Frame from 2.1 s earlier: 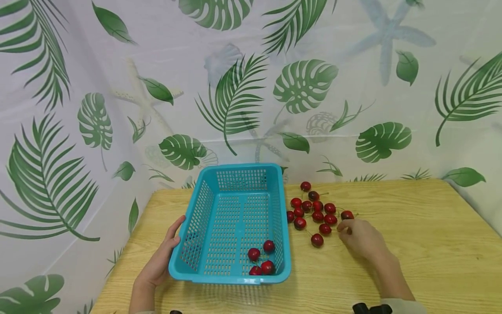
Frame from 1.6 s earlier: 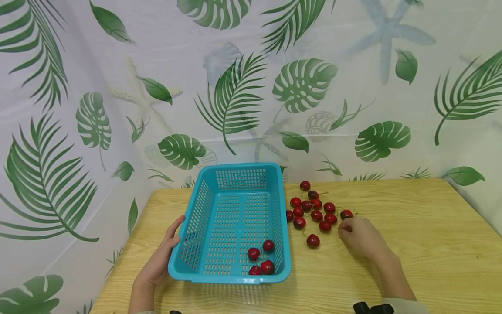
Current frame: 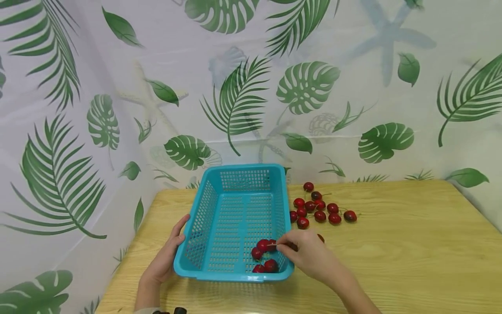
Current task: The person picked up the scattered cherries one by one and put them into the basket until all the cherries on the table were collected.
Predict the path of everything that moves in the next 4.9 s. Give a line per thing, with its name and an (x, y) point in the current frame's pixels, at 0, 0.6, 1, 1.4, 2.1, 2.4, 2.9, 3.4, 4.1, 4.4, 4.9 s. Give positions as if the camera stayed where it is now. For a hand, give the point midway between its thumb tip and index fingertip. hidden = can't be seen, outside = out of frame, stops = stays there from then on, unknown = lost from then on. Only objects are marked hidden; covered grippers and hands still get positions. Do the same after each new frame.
red cherry: (263, 246) (238, 253) (236, 260) (238, 262) (242, 264) (241, 262) (243, 259) stops
right hand: (282, 240) (256, 251) (250, 253) (249, 249) (255, 247) (254, 246) (252, 238) (255, 227) (295, 215) (308, 215) (324, 223)

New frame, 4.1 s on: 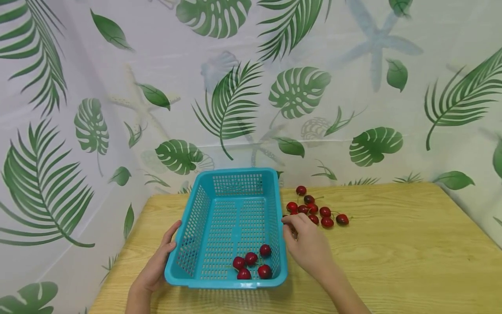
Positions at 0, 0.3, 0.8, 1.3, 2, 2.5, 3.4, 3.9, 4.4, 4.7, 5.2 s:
red cherry: (310, 245) (310, 245) (310, 245) (310, 245) (313, 243) (308, 242) (313, 243) (320, 237) (314, 230) (311, 228) (306, 227)
right hand: (288, 219) (301, 219) (317, 227) (311, 235) (314, 235) (305, 233) (311, 240) (314, 229) (317, 221) (318, 217) (313, 213)

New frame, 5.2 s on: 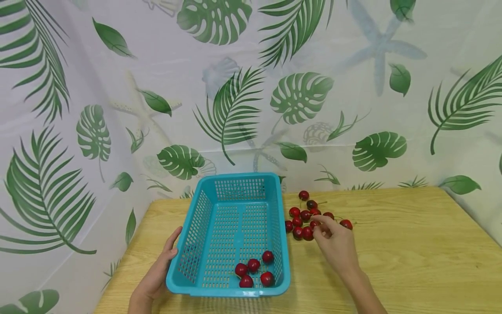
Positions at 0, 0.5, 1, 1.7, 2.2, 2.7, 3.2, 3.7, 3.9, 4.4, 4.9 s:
red cherry: (308, 233) (289, 253) (270, 259) (270, 252) (259, 254) (257, 249) (262, 248) (266, 245) stops
right hand: (316, 218) (294, 228) (282, 242) (279, 240) (263, 235) (271, 239) (267, 238) (261, 232) (266, 222) (316, 203) (359, 217)

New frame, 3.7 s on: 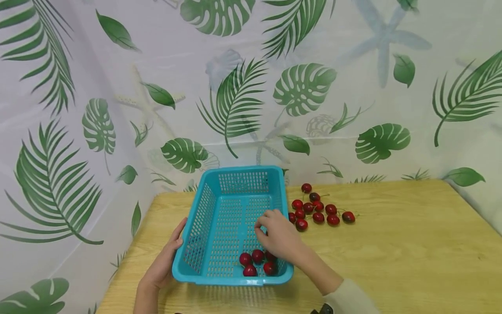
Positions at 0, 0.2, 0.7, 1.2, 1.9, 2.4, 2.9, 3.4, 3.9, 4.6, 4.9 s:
red cherry: (348, 217) (348, 217) (348, 217) (348, 217) (347, 211) (339, 206) (317, 204) (293, 216) (262, 234) (248, 244) (251, 245)
right hand: (264, 224) (269, 214) (318, 195) (362, 209) (357, 214) (353, 205) (334, 200) (312, 208) (283, 223) (264, 229) (265, 231)

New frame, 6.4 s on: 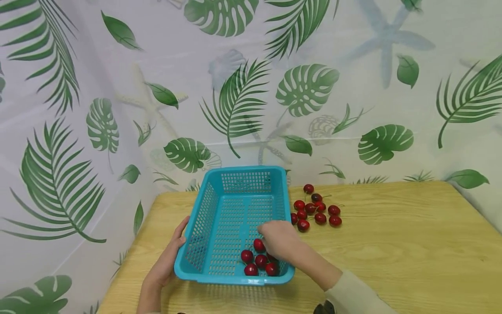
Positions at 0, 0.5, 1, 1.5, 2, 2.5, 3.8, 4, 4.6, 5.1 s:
right hand: (270, 233) (269, 234) (268, 233) (267, 216) (303, 200) (325, 199) (326, 204) (323, 204) (320, 205) (319, 206)

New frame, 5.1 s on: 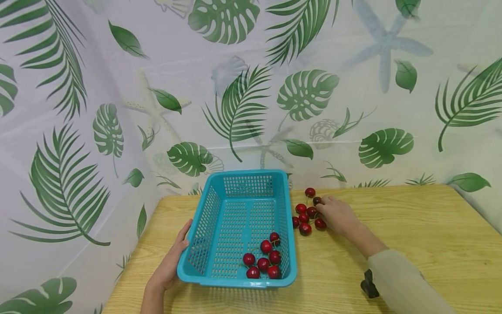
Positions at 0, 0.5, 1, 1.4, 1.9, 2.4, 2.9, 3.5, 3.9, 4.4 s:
red cherry: (320, 224) (320, 224) (316, 227) (315, 226) (316, 227) (316, 223) (311, 214) (271, 211) (245, 238) (240, 260)
right hand: (320, 209) (317, 208) (315, 211) (313, 212) (314, 213) (319, 210) (318, 205) (290, 215) (269, 235) (263, 250)

